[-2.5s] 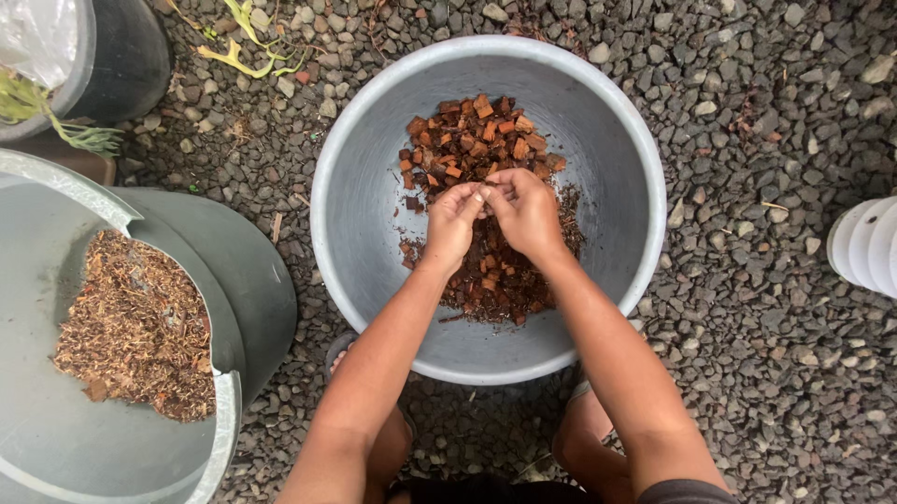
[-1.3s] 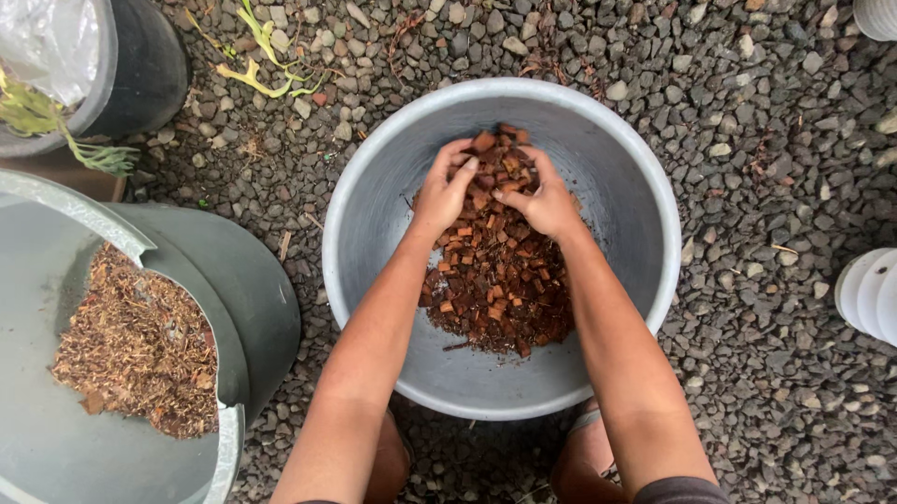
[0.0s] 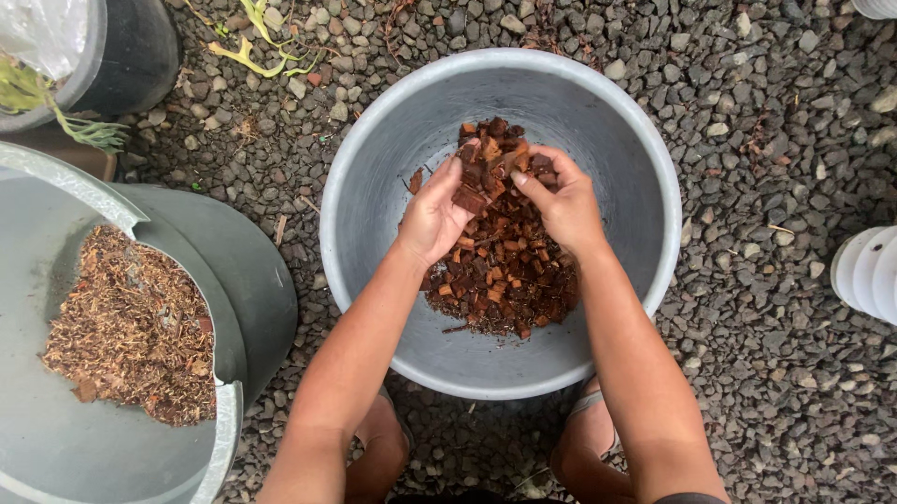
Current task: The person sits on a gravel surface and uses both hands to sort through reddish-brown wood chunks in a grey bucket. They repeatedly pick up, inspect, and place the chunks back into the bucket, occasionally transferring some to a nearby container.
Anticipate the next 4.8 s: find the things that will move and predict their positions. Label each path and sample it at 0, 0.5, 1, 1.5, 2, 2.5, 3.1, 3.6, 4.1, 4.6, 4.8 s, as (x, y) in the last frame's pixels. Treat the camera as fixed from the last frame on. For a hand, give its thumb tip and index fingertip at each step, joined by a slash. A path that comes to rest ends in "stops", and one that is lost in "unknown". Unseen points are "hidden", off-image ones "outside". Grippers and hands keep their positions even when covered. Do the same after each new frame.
reddish-brown wood chunks: (488, 175) (470, 189) (492, 188) (490, 185) (492, 184) (488, 186) (488, 180) (489, 185) (486, 192) stops
left hand: (455, 162)/(479, 142) (454, 176)/(465, 153) (487, 188)/(480, 161) (489, 189)/(486, 181) (473, 184)/(474, 174) (483, 193)/(484, 182) (483, 189)/(482, 176) (482, 186)/(481, 179) (478, 196)/(481, 187) (483, 205)/(484, 199) (480, 200)/(484, 196)
right hand: (516, 178)/(522, 155) (476, 217)/(476, 193) (504, 192)/(499, 188) (500, 191)/(503, 181) (521, 177)/(532, 155) (496, 198)/(497, 183) (500, 190)/(498, 171) (496, 186)/(499, 180) (492, 205)/(489, 189) (491, 211)/(496, 200) (488, 204)/(494, 197)

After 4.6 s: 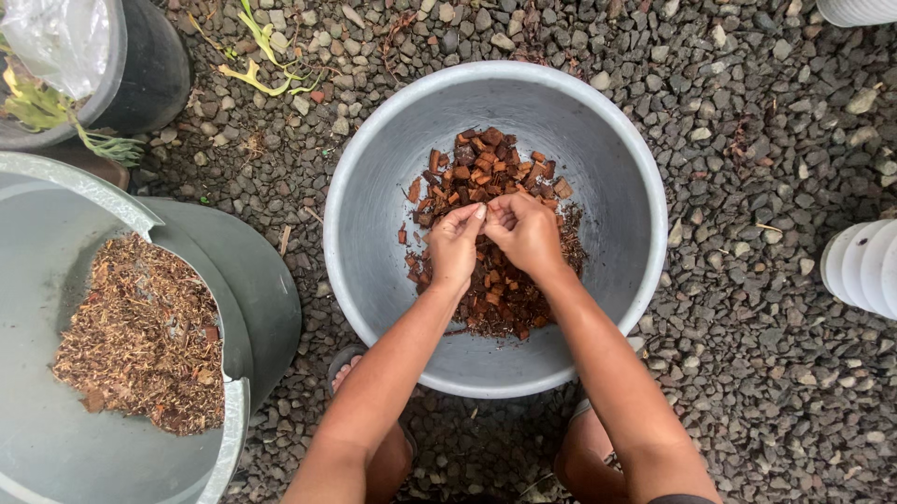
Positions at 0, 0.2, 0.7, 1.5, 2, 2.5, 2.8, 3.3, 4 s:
left hand: (480, 214)/(481, 209) (478, 209)/(482, 205) (476, 206)/(478, 207) (472, 202)/(472, 202) (459, 211)/(426, 182) (461, 192)/(472, 179) (446, 191)/(472, 178) (447, 195)/(478, 175) (437, 174)/(423, 148)
right hand: (488, 219)/(493, 208) (485, 212)/(490, 205) (482, 214)/(487, 205) (486, 201)/(475, 202) (515, 199)/(544, 172) (509, 203)/(503, 185) (515, 201)/(511, 177) (522, 197)/(516, 179) (516, 195)/(533, 168)

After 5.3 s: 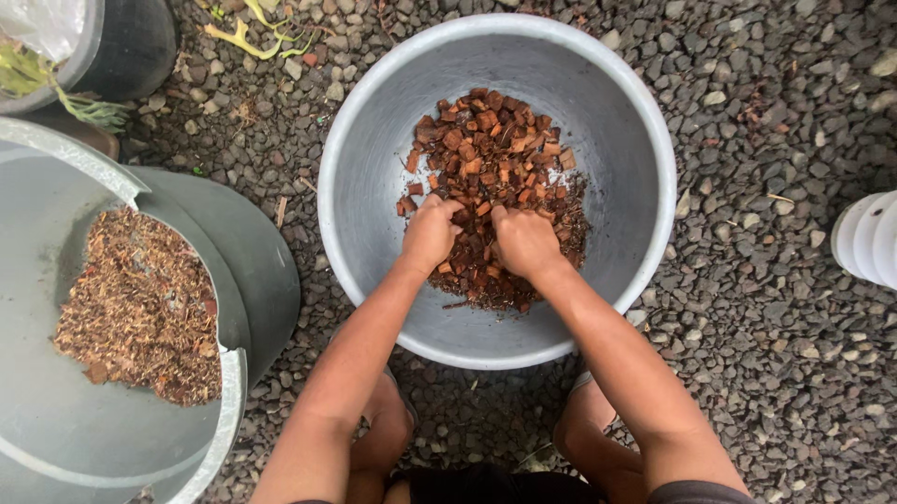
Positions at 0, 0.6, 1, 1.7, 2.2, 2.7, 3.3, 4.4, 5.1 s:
reddish-brown wood chunks: (479, 210) (487, 182) (495, 173) (492, 177) (492, 180) (485, 165) (493, 171) (495, 174) (481, 175)
left hand: (457, 229)/(461, 207) (451, 177)/(451, 173) (479, 172)/(487, 163) (488, 184)/(491, 174) (487, 174)/(480, 176) (478, 173)/(487, 162) (488, 177)/(499, 174) (486, 181)/(498, 185) (468, 173)/(481, 183)
right hand: (502, 237)/(506, 222) (519, 180)/(526, 164) (510, 175)/(506, 165) (499, 189)/(498, 177) (530, 160)/(531, 157) (490, 190)/(489, 164) (497, 176)/(508, 185) (501, 175)/(512, 190) (488, 187)/(487, 173)

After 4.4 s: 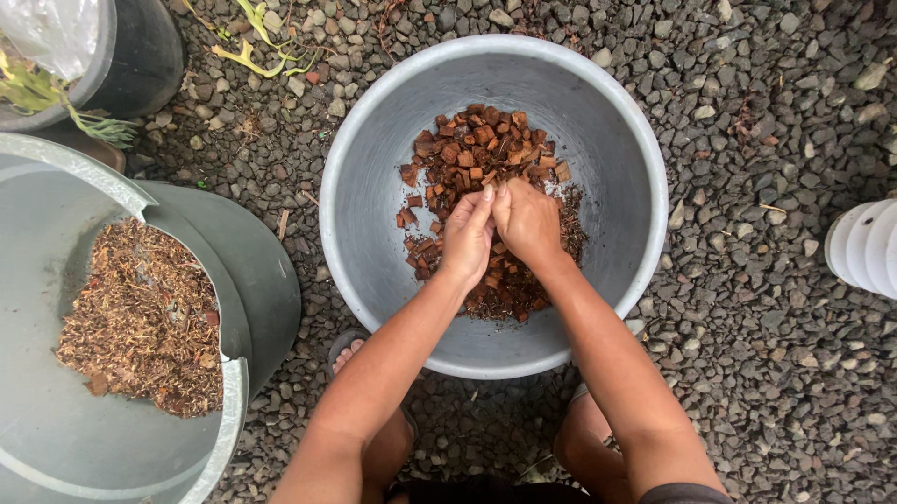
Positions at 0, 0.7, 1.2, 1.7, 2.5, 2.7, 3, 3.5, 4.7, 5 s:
left hand: (484, 193)/(496, 197) (467, 185)/(479, 195) (482, 196)/(491, 192) (469, 183)/(475, 189) (484, 199)/(484, 191) (493, 193)/(489, 182) (471, 168)/(463, 133) (470, 178)/(472, 161) (478, 182)/(486, 169) (482, 184)/(483, 171)
right hand: (498, 187)/(510, 202) (486, 199)/(484, 185) (493, 190)/(493, 186) (486, 200)/(482, 177) (492, 199)/(492, 189) (510, 179)/(509, 170) (535, 168)/(536, 142) (503, 181)/(502, 164) (516, 176)/(509, 168) (498, 179)/(494, 163)

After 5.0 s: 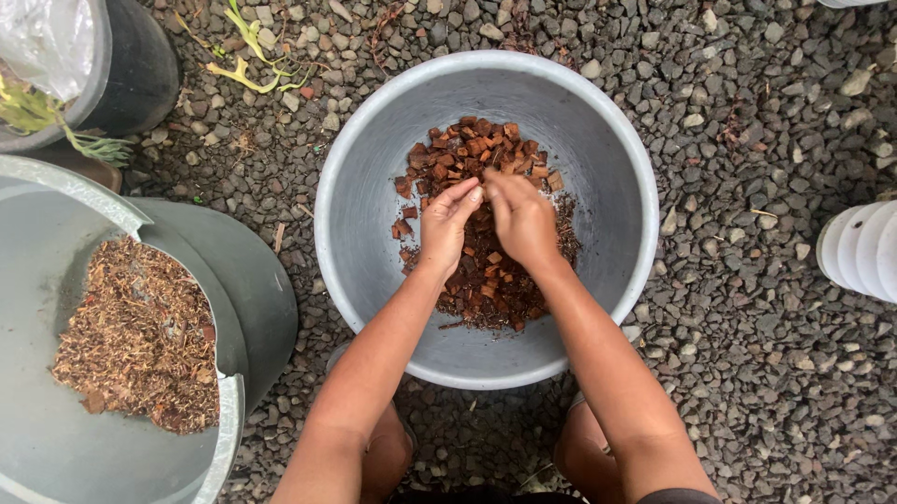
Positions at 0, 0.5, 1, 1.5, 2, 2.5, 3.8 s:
reddish-brown wood chunks: (484, 182) (482, 189) (479, 186) (480, 188) (482, 185) (499, 191) (485, 208)
left hand: (477, 194)/(478, 181) (481, 194)/(483, 187) (476, 186)/(479, 200) (474, 187)/(484, 210) (476, 187)/(481, 202) (490, 193)/(487, 201) (471, 205)/(468, 200)
right hand: (492, 189)/(488, 173) (491, 198)/(488, 187) (480, 204)/(482, 192) (483, 202)/(487, 196) (480, 191)/(487, 192) (520, 177)/(510, 183) (503, 209)/(510, 196)

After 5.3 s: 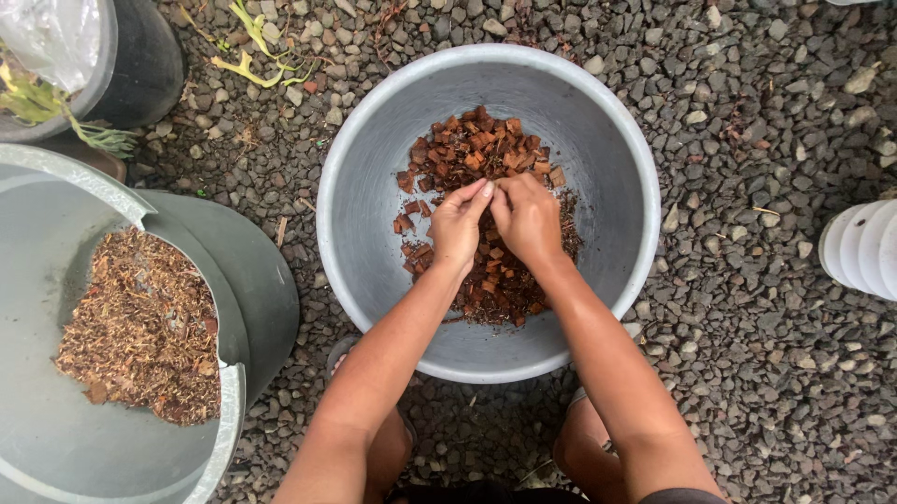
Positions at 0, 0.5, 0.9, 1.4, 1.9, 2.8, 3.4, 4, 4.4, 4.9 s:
reddish-brown wood chunks: (492, 183) (493, 181) (483, 177) (489, 185) (501, 183) (497, 184) (485, 183) (485, 180) (488, 180) (479, 217)
left hand: (487, 190)/(487, 182) (472, 183)/(479, 171) (477, 183)/(484, 174) (484, 190)/(490, 183) (473, 189)/(480, 176) (478, 189)/(487, 181) (481, 190)/(487, 181) (481, 186)/(486, 180) (469, 173)/(445, 148) (467, 237)/(459, 225)
right hand: (496, 189)/(499, 185) (528, 183)/(521, 160) (487, 189)/(486, 174) (492, 192)/(492, 183) (527, 171)/(527, 151) (522, 169)/(516, 161) (490, 192)/(491, 178) (487, 192)/(493, 184) (530, 161)/(529, 133) (508, 210)/(499, 210)

